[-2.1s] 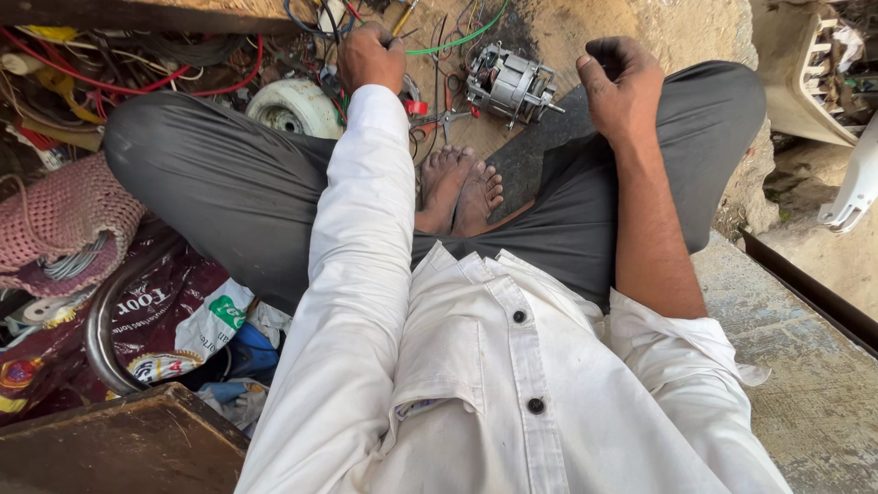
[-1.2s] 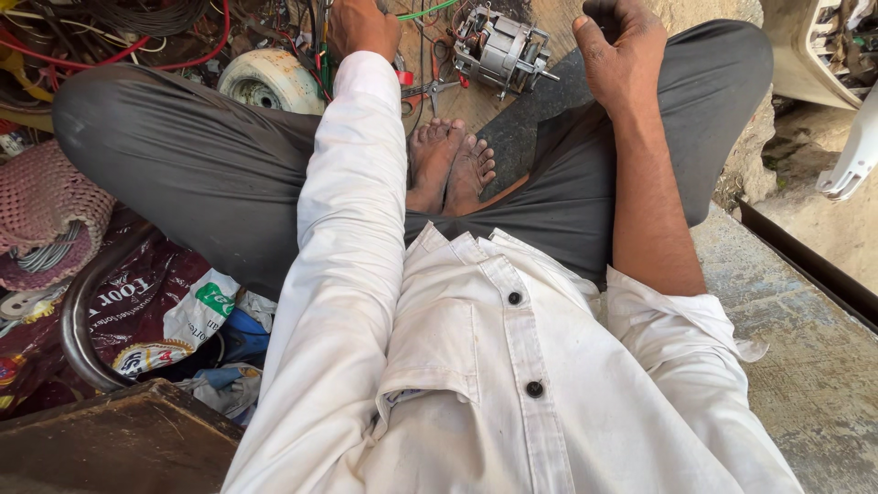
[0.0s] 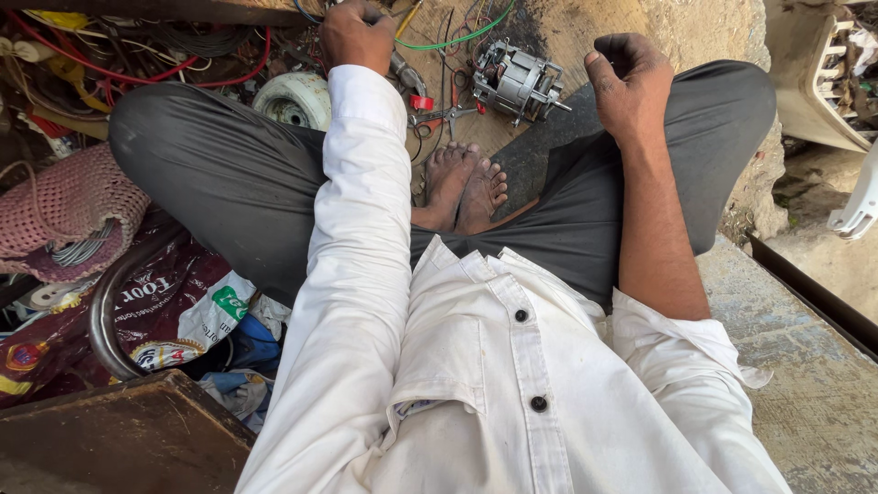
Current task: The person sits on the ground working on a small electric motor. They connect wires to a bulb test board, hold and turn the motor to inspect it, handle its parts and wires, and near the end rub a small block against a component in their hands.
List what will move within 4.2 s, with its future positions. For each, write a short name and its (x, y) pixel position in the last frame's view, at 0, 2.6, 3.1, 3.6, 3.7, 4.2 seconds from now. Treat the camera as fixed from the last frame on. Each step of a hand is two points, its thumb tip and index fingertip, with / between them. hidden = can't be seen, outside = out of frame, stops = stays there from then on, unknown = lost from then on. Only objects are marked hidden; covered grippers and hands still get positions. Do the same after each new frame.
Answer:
right hand: (594, 57)/(602, 47) (586, 66)/(594, 55) (584, 67)/(593, 56) (582, 67)/(591, 57) (584, 67)/(593, 56) (487, 85)/(488, 72)

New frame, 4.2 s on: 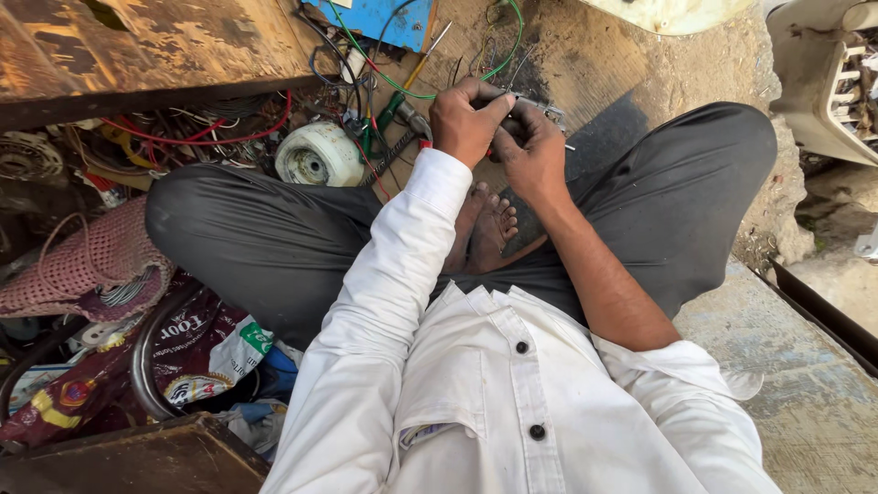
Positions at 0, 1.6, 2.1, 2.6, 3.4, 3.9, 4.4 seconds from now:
green and yellow screwdriver: (399, 96) (399, 96) (399, 96) (399, 96) (399, 96) (399, 96) (378, 107)
black test lead: (384, 34) (384, 34) (384, 34) (384, 34) (370, 82) (359, 104) (342, 110)
right hand: (498, 129)/(500, 116) (526, 167)/(530, 154) (526, 165)/(530, 154) (528, 160)/(531, 149) (435, 156)/(431, 146) (372, 147)/(375, 135) (354, 163)/(364, 155)

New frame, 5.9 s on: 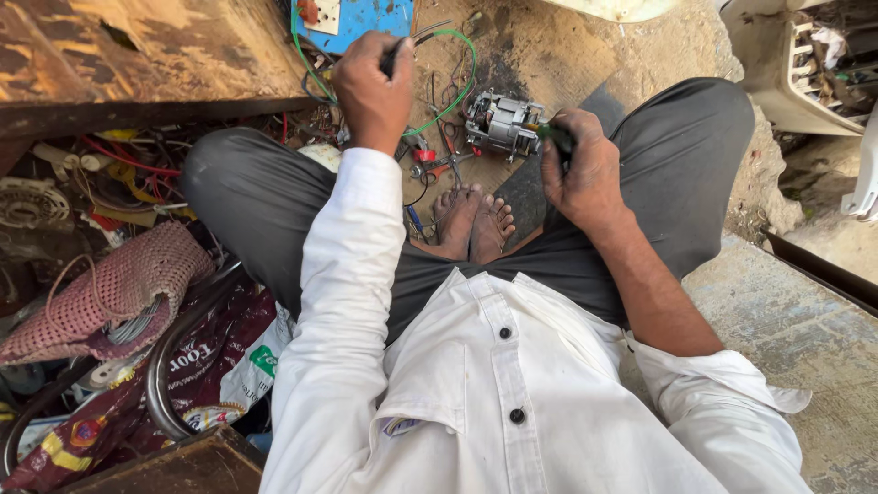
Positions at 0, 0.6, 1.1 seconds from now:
green and yellow screwdriver: (549, 133) (531, 135) (507, 167)
black test lead: (394, 55) (405, 59) (413, 53)
right hand: (552, 139)/(567, 116) (539, 140)/(549, 114) (528, 197)/(524, 182)

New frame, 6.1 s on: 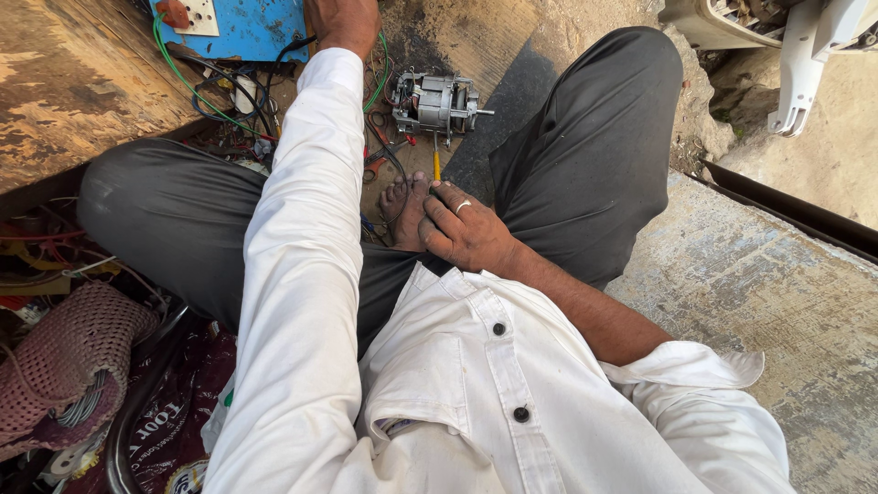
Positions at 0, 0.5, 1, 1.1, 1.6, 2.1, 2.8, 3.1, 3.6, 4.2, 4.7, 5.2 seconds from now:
green and yellow screwdriver: (436, 173) (436, 171) (435, 166) (436, 164) (438, 164) (438, 166) (436, 167) (436, 167) (434, 163) (420, 159) (389, 205) hidden
green test wire: (377, 86) (377, 86) (377, 86) (377, 86) (377, 86) (377, 86) (377, 86) (377, 86) (372, 111) (358, 36) stops
black test lead: hidden hidden outside outside (287, 50) (287, 50) (287, 50) (287, 50) hidden hidden hidden hidden
right hand: (429, 231)/(428, 222) (431, 229)/(428, 221) (437, 229)/(424, 211) (436, 227)/(422, 208) (438, 224)/(424, 206) (437, 229)/(426, 212) (434, 230)/(426, 216) (433, 230)/(426, 216) (432, 228)/(419, 209) (430, 179)/(434, 150) (446, 38)/(463, 14) (449, 79)/(469, 47)

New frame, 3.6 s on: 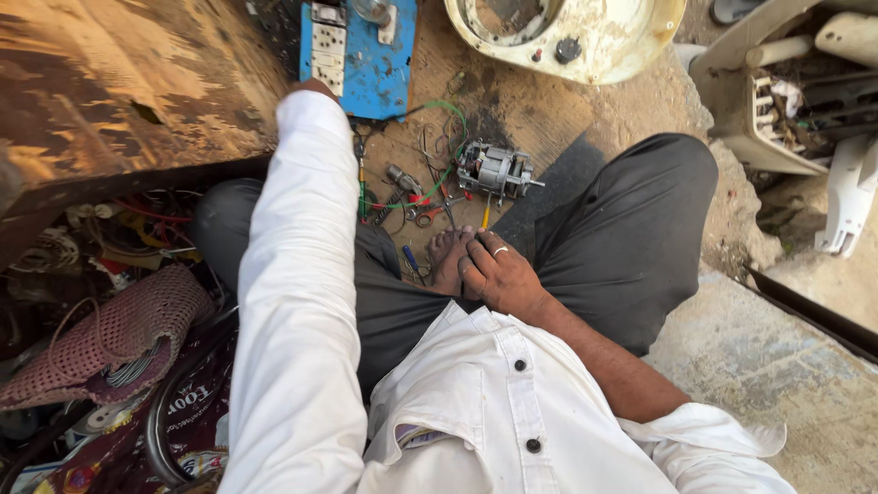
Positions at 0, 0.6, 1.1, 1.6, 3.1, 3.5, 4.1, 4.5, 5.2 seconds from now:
small metal electric motor: (494, 170) (494, 170) (494, 170) (493, 168) (377, 182) (328, 172) (343, 148) (332, 176) (333, 172)
cream plastic mixer housing: (562, 30) (562, 30) (562, 30) (562, 30) outside outside (469, 135) (526, 120) (533, 111)
green and yellow screwdriver: (486, 221) (471, 210) (435, 255) hidden (458, 199) stops
green test wire: (442, 172) (443, 113) stops
left hand: (333, 112)/(301, 83) (457, 219)/(476, 176) (427, 244)/(422, 236) (467, 203)/(469, 183) (422, 209)/(353, 157) (381, 185)/(337, 144) (398, 162)/(350, 121) (395, 196)/(341, 139) (396, 198)/(349, 158)
right hand: (472, 278)/(465, 259) (480, 233)/(488, 208) (514, 124)/(531, 109) (510, 159)/(533, 136) (546, 61)/(538, 41) (559, 52)/(555, 36) (515, 109)/(511, 89) (564, 73)/(538, 80) (567, 76)/(570, 66)

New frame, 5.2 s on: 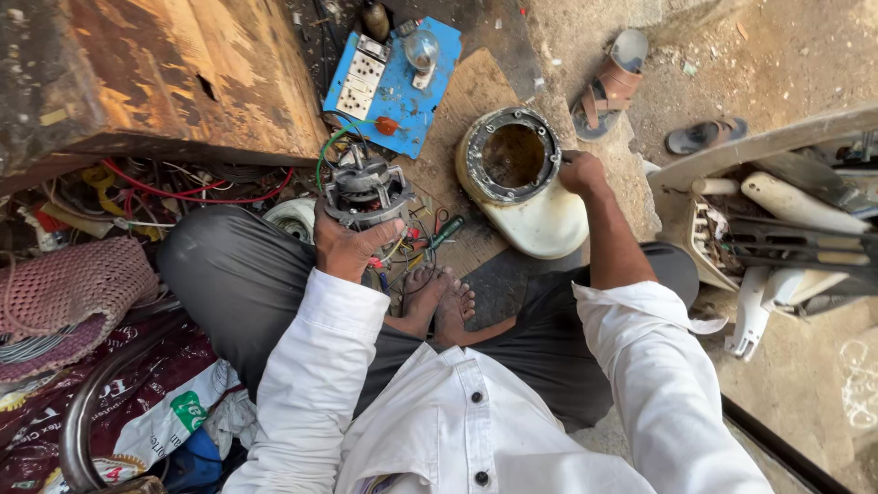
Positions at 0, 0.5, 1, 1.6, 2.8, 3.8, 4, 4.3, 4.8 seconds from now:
small metal electric motor: (365, 192) (361, 197) (385, 194) (446, 220) (437, 175) (380, 170) (379, 175) (368, 175) (369, 172)
left hand: (397, 227)/(359, 179) (387, 222)/(361, 184) (419, 236)/(365, 171) (430, 254)/(419, 162) (441, 220)/(379, 111) (413, 216)/(320, 143) (423, 217)/(329, 151) (410, 222)/(318, 149) (411, 223)/(317, 144)
right hand: (551, 158)/(553, 151) (573, 133)/(579, 122) (545, 188)/(555, 173) (499, 182)/(511, 159) outside (494, 184)/(496, 204) (465, 231)/(461, 236) (428, 203)/(431, 197) (438, 210)/(441, 205)

